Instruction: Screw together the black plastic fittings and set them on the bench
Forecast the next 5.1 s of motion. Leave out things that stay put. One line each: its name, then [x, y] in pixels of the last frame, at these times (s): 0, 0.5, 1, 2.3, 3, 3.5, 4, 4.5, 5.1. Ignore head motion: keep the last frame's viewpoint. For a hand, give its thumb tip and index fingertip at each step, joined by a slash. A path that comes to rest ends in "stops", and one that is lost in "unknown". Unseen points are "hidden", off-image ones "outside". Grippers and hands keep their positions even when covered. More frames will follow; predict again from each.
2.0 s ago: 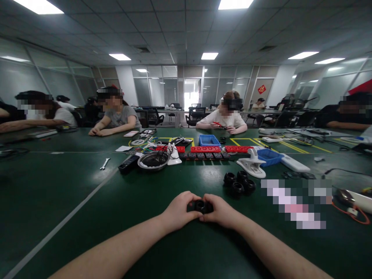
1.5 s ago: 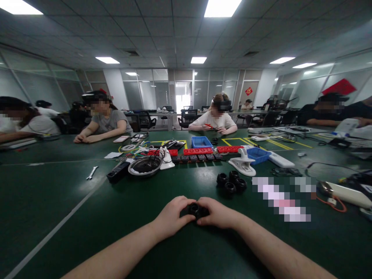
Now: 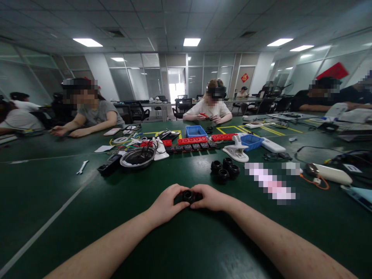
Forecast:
right hand: [192, 208]/[191, 201] [186, 209]/[186, 194] [186, 204]/[192, 197] [192, 208]/[188, 200] [193, 208]/[191, 201] [184, 208]/[188, 197] [187, 208]/[192, 199] [193, 206]/[190, 199] [186, 211]/[187, 195]

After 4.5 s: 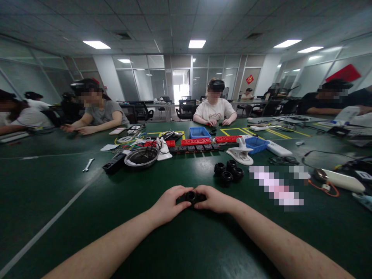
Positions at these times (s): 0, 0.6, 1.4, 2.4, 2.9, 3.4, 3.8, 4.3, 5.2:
left hand: [189, 203]/[196, 190] [191, 203]/[194, 193] [190, 203]/[194, 194] [190, 202]/[189, 193] [191, 206]/[196, 195] [189, 202]/[192, 194] [190, 206]/[193, 196] [189, 203]/[195, 193] [193, 213]/[192, 191]
right hand: [196, 209]/[193, 202] [188, 213]/[190, 197] [196, 207]/[193, 200] [187, 207]/[194, 198] [197, 208]/[195, 203] [190, 212]/[190, 195] [194, 211]/[194, 201] [195, 212]/[190, 200] [190, 200]/[190, 187]

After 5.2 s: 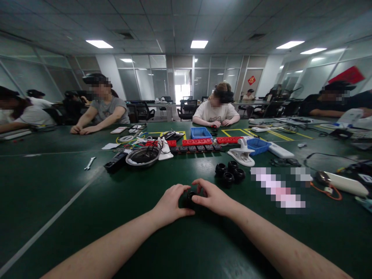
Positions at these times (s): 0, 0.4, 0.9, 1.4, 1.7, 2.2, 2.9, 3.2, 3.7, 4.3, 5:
black plastic threaded fitting body: [188, 201] [188, 198] [185, 194] [188, 196] [197, 203] [216, 228] [244, 193] stops
black plastic fitting cap nut: [194, 191] [202, 184] [201, 188] [199, 189] [199, 189] [199, 189] [199, 189] [199, 189] [204, 197] [262, 180] [248, 187]
left hand: [194, 213]/[193, 191] [192, 208]/[188, 197] [190, 202]/[183, 193] [184, 209]/[181, 199] [186, 216]/[184, 206] [200, 259]/[198, 234] [197, 241]/[203, 221] [199, 234]/[203, 220] [199, 232]/[204, 220] [199, 229]/[204, 217] [200, 226]/[206, 216]
right hand: [191, 200]/[192, 187] [198, 189]/[198, 180] [199, 193]/[198, 184] [205, 190]/[201, 190] [213, 215]/[205, 196] [199, 245]/[202, 228] [244, 188]/[251, 180] [235, 212]/[219, 202] [203, 200]/[198, 198] [258, 177]/[259, 170] [243, 191]/[246, 182]

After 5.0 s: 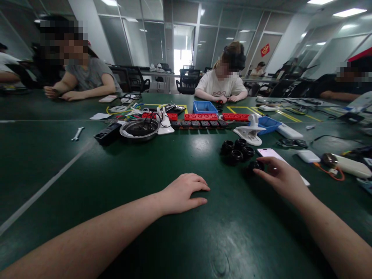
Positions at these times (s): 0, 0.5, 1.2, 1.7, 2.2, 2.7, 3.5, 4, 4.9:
black plastic fitting with cap: [227, 147] [227, 147] [227, 147] [223, 147] [169, 167] [170, 180] [177, 178] [181, 173] [179, 174]
left hand: [207, 202]/[213, 192] [207, 199]/[215, 187] [237, 132]/[231, 135] [233, 140]/[228, 147] [177, 155]/[176, 165] [170, 164]/[177, 176] [158, 160]/[173, 154] [179, 179]/[181, 164] [178, 181]/[179, 166]
right hand: [253, 170]/[255, 160] [325, 153]/[301, 171] [304, 165]/[313, 147] [299, 165]/[294, 156] [268, 174]/[255, 168] [200, 179]/[195, 175] [171, 190]/[171, 175] [185, 183]/[179, 173] [183, 186]/[179, 174]

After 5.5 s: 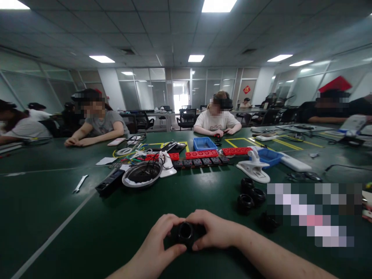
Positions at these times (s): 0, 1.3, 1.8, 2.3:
right hand: [194, 252]/[184, 233] [179, 247]/[178, 222] [186, 233]/[186, 231] [185, 254]/[180, 235]

